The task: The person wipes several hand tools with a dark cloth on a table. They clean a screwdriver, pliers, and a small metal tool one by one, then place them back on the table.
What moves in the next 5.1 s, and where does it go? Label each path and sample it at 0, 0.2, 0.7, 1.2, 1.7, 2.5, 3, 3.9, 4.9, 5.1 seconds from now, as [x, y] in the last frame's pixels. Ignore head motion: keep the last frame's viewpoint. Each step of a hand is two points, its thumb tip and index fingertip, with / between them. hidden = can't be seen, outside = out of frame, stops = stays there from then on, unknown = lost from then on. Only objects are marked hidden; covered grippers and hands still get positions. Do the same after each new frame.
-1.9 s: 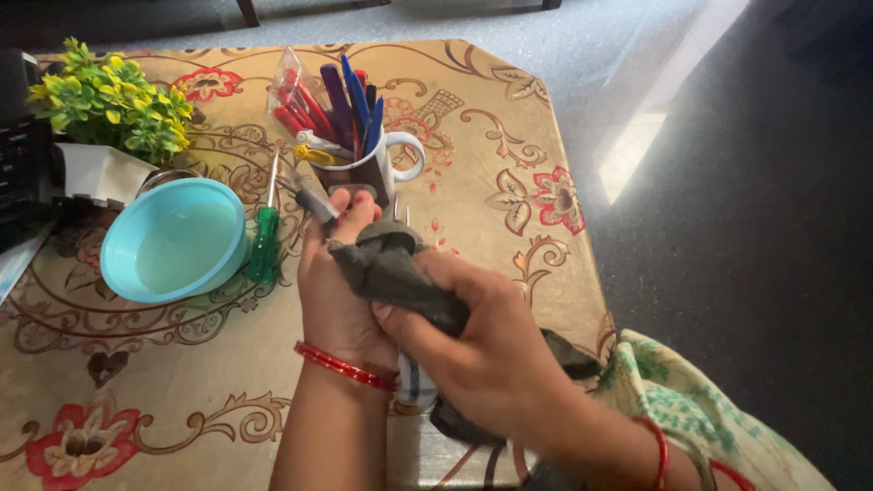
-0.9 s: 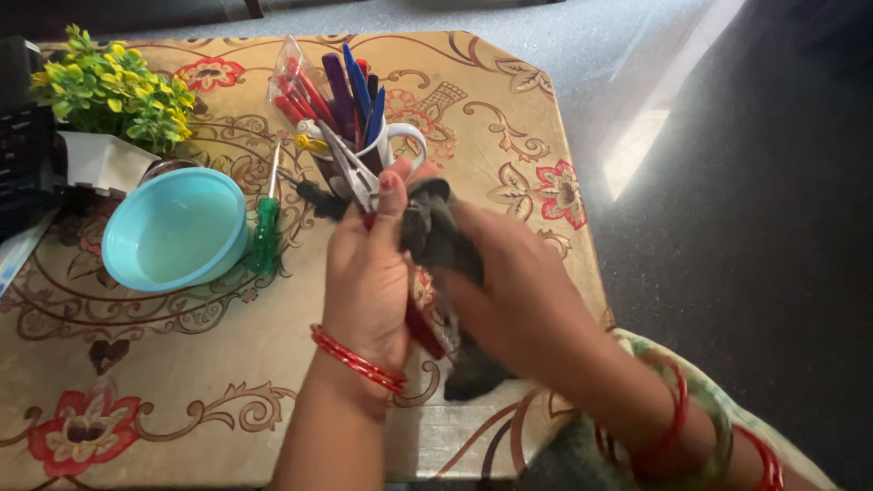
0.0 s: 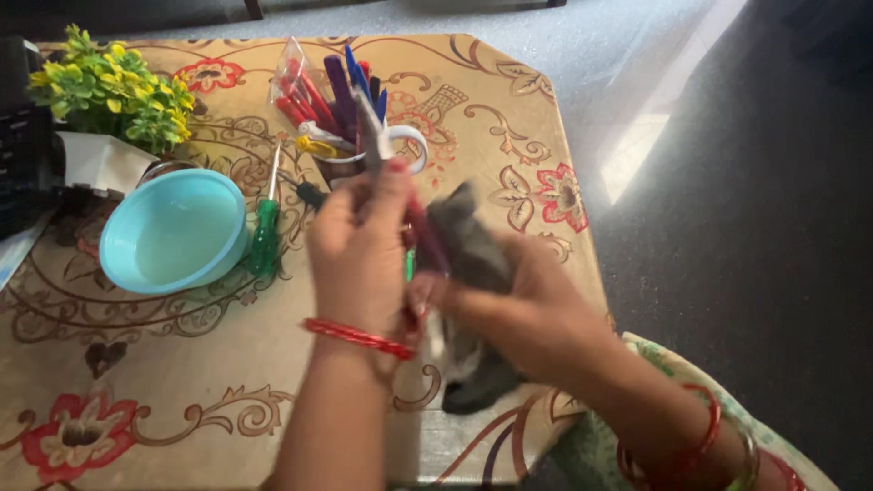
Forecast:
dark cloth: [471, 273] [476, 296] [472, 229] [493, 268] [474, 260] [430, 277] [437, 212] [414, 252] [465, 336] [487, 350]
red-handled pliers: [398, 191] [399, 192] [422, 182] [454, 205] [437, 195] [352, 207] [406, 181] [375, 193] [367, 215] [397, 227]
left hand: [395, 167]/[406, 188] [384, 175]/[411, 187] [407, 171]/[426, 192] [455, 213]/[447, 191] [439, 206]/[433, 193] [316, 189]/[357, 193] [396, 197]/[412, 184] [357, 202]/[383, 190] [329, 189]/[356, 199] [403, 214]/[406, 206]
right hand: [427, 297]/[418, 278] [433, 269]/[425, 260] [452, 237]/[446, 247] [469, 195]/[460, 205] [459, 208]/[446, 211] [395, 283]/[393, 260] [441, 197]/[412, 197] [442, 268]/[415, 228] [444, 267]/[463, 288] [460, 291]/[499, 313]

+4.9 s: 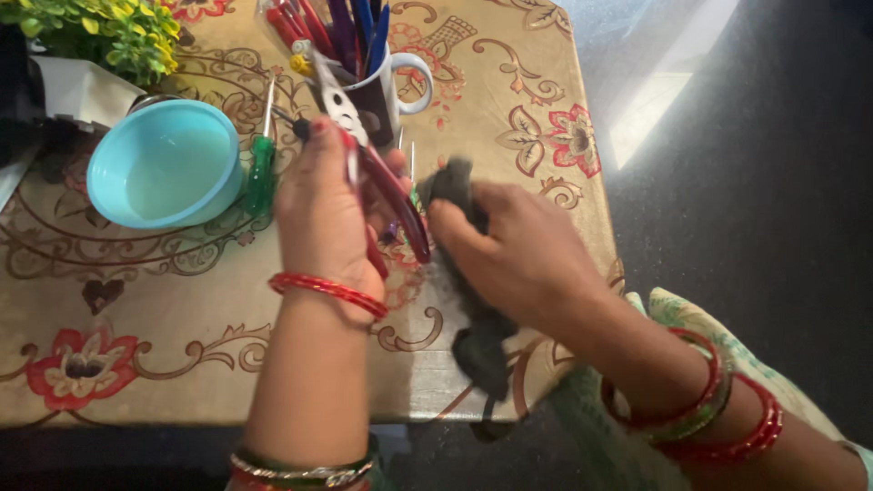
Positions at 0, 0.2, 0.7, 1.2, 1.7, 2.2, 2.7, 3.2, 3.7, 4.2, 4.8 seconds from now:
dark cloth: [467, 286] [488, 302] [493, 294] [493, 286] [493, 288] [494, 291] [499, 274] [441, 262] [421, 282] [420, 276] [414, 260]
red-handled pliers: [362, 153] [392, 173] [429, 170] [449, 153] [453, 156] [445, 154] [442, 157] [424, 149] [404, 141] stops
large green screwdriver: [263, 155] [263, 155] [263, 155] [263, 155] [263, 155] [263, 155] [263, 155] [263, 155] [263, 155] [273, 165] [285, 186]
left hand: [320, 124]/[350, 137] [402, 157]/[406, 149] [418, 185]/[416, 172] [434, 188]/[434, 157] [430, 207]/[419, 168] [420, 201]/[409, 169] [434, 212]/[419, 204] [347, 185]/[315, 144] [341, 225]/[281, 185] [329, 206]/[318, 208] [294, 196]/[294, 224]
right hand: [445, 212]/[466, 237] [462, 240]/[502, 265] [468, 242]/[469, 178] [460, 224]/[449, 227] [461, 208]/[458, 223] [458, 214]/[475, 225] [459, 187]/[459, 204] [385, 170]/[383, 133] [370, 225]/[373, 148] [375, 221]/[378, 147] [403, 187]/[397, 173]

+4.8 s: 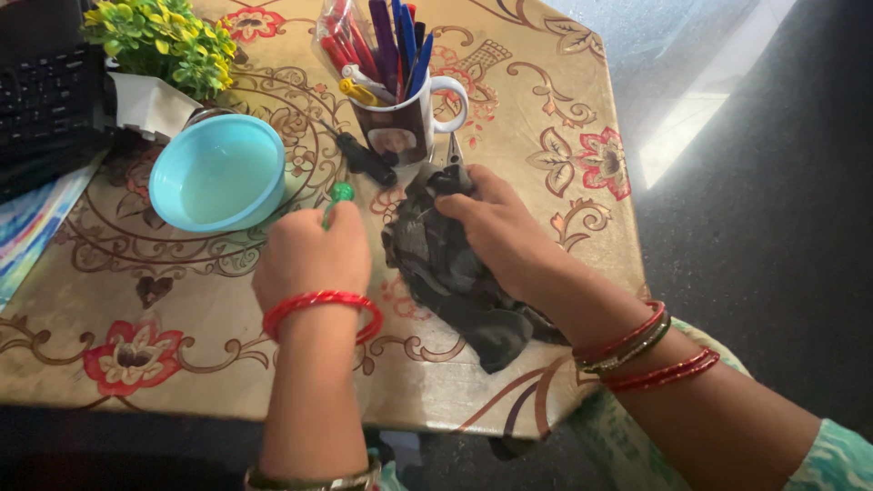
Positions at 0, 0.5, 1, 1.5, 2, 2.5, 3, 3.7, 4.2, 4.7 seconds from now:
dark cloth: [447, 270] [423, 266] [461, 269] [497, 242] [514, 246] [513, 253] [500, 264] [496, 258] [490, 265] [471, 284]
large green screwdriver: [338, 196] [329, 191] [429, 187] [511, 156] [535, 147] [480, 223] [465, 212] [466, 206] [457, 181] [430, 184]
left hand: [340, 204]/[337, 231] [266, 197]/[311, 253] [430, 204]/[405, 215] [463, 205]/[451, 232] [478, 218]/[465, 251] [486, 231]/[468, 219] [464, 215]/[444, 223] [449, 206]/[445, 227] [454, 193]/[451, 196] [419, 191]/[430, 185]
right hand: [441, 199]/[435, 186] [431, 198]/[421, 171] [442, 194]/[450, 197] [495, 179]/[480, 178] [515, 161]/[501, 174] [518, 155]/[503, 177] [488, 175]/[473, 198] [487, 173]/[476, 202] [484, 190]/[462, 207] [450, 217]/[426, 226]

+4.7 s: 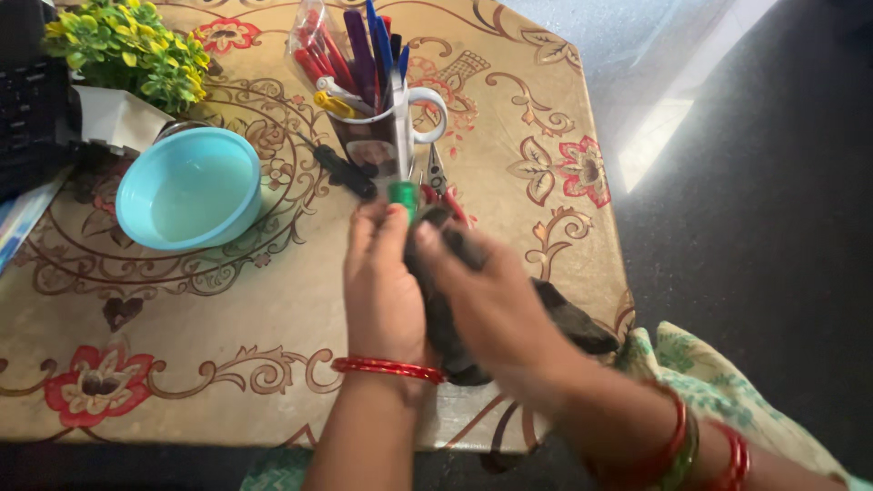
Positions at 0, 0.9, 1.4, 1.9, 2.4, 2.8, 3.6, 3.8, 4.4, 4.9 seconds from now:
dark cloth: [447, 300] [446, 288] [443, 295] [458, 292] [446, 291] [450, 292] [449, 287] [448, 295] [457, 276] [504, 193]
large green screwdriver: [402, 199] [381, 207] [379, 218] [384, 214] [394, 216] [413, 220] [407, 214] [416, 217] [415, 215] [479, 220]
left hand: [392, 205]/[403, 199] [359, 187]/[380, 171] [343, 207]/[401, 205] [350, 201]/[387, 192] [365, 212]/[391, 194] [376, 192]/[412, 189] [373, 188]/[412, 186] [397, 204]/[421, 198] [392, 204]/[419, 199] [475, 220]/[466, 212]
right hand: [424, 232]/[400, 241] [396, 268]/[386, 280] [421, 231]/[403, 259] [413, 262]/[397, 293] [422, 234]/[409, 270] [425, 237]/[414, 276] [425, 260]/[421, 274] [435, 230]/[409, 259] [440, 230]/[423, 235] [485, 164]/[462, 189]

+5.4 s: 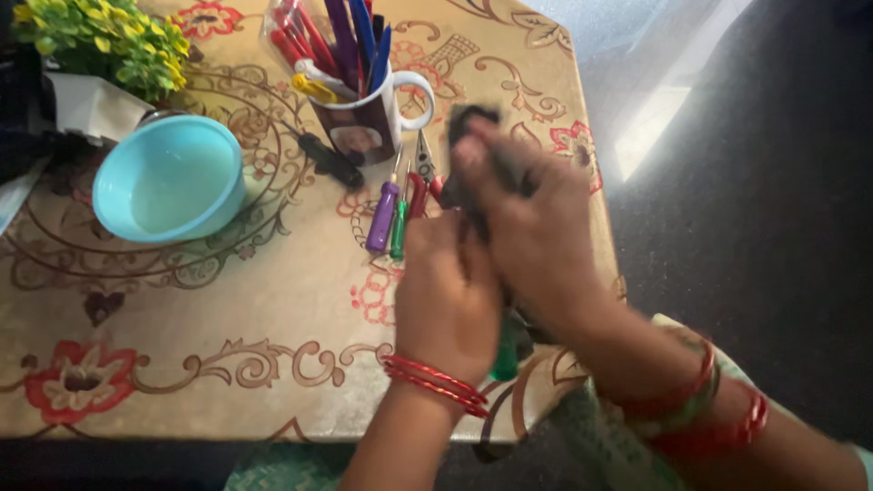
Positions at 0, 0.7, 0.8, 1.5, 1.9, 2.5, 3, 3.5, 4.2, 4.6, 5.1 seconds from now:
dark cloth: [488, 177] [480, 240] [445, 247] [494, 291] [495, 298] [460, 311] [473, 320] [471, 327] [471, 326] [474, 327] [476, 295]
large green screwdriver: [502, 341] [466, 352] [432, 312] [299, 237] [312, 226] [409, 220] [404, 234] [404, 228] [399, 197] [397, 202] [380, 256]
purple screwdriver: [383, 211] [383, 211] [383, 211] [383, 211] [383, 211] [383, 211] [383, 211] [383, 211] [366, 211] stops
small green screwdriver: [398, 225] [398, 225] [398, 225] [398, 225] [398, 225] hidden hidden hidden [388, 201] stops
left hand: [474, 224]/[469, 222] [442, 205]/[457, 215] [373, 191]/[403, 192] [230, 185]/[290, 196] [261, 176]/[300, 179] [400, 200]/[431, 191] [416, 236]/[384, 200] [407, 249]/[383, 203] [416, 243]/[390, 207] [418, 241]/[400, 206] [434, 195]/[443, 203]
right hand: [465, 153]/[460, 134] [469, 174]/[462, 150] [416, 229]/[411, 201] [373, 289]/[378, 290] [366, 291]/[372, 279] [426, 229]/[405, 244] [447, 252]/[452, 227] [445, 276]/[436, 260] [448, 270]/[439, 250] [449, 267]/[438, 250] [461, 210]/[442, 211]

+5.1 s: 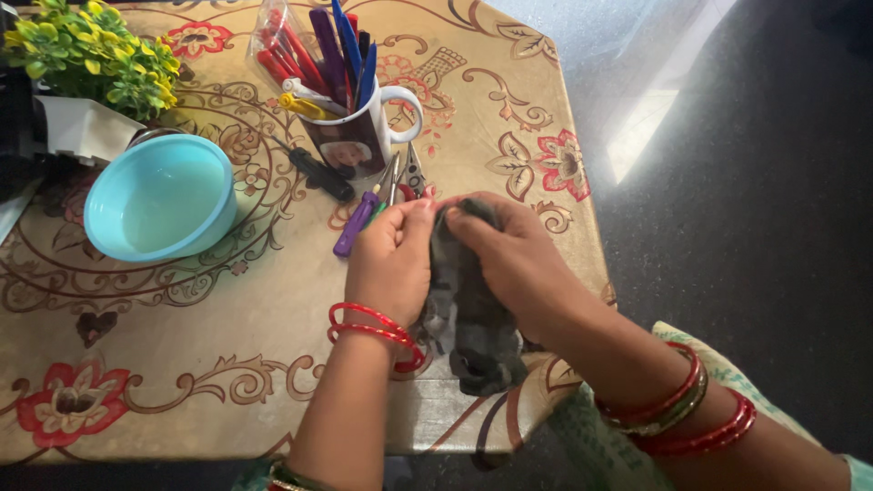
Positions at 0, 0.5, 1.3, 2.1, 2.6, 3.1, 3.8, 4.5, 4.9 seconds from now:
dark cloth: [471, 300] [448, 275] [451, 226] [422, 213] [420, 223] [416, 228] [427, 248] [483, 236] [496, 238]
black screwdriver: [321, 175] [321, 175] [321, 175] [321, 175] [304, 149] [311, 166] [359, 213] [429, 244] [451, 259]
left hand: [427, 201]/[437, 209] [432, 204]/[417, 186] [381, 165]/[369, 157] [366, 160]/[352, 141] [358, 180]/[320, 144] [333, 190]/[300, 182] [363, 229]/[349, 175] [453, 249]/[432, 247] [475, 263]/[456, 262]
right hand: [454, 215]/[436, 217] [447, 247]/[454, 160] [422, 164]/[430, 128] [384, 153]/[398, 108] [388, 169]/[401, 126] [376, 182]/[386, 142] [417, 192]/[397, 222] [457, 223]/[456, 223] [473, 190]/[458, 168]

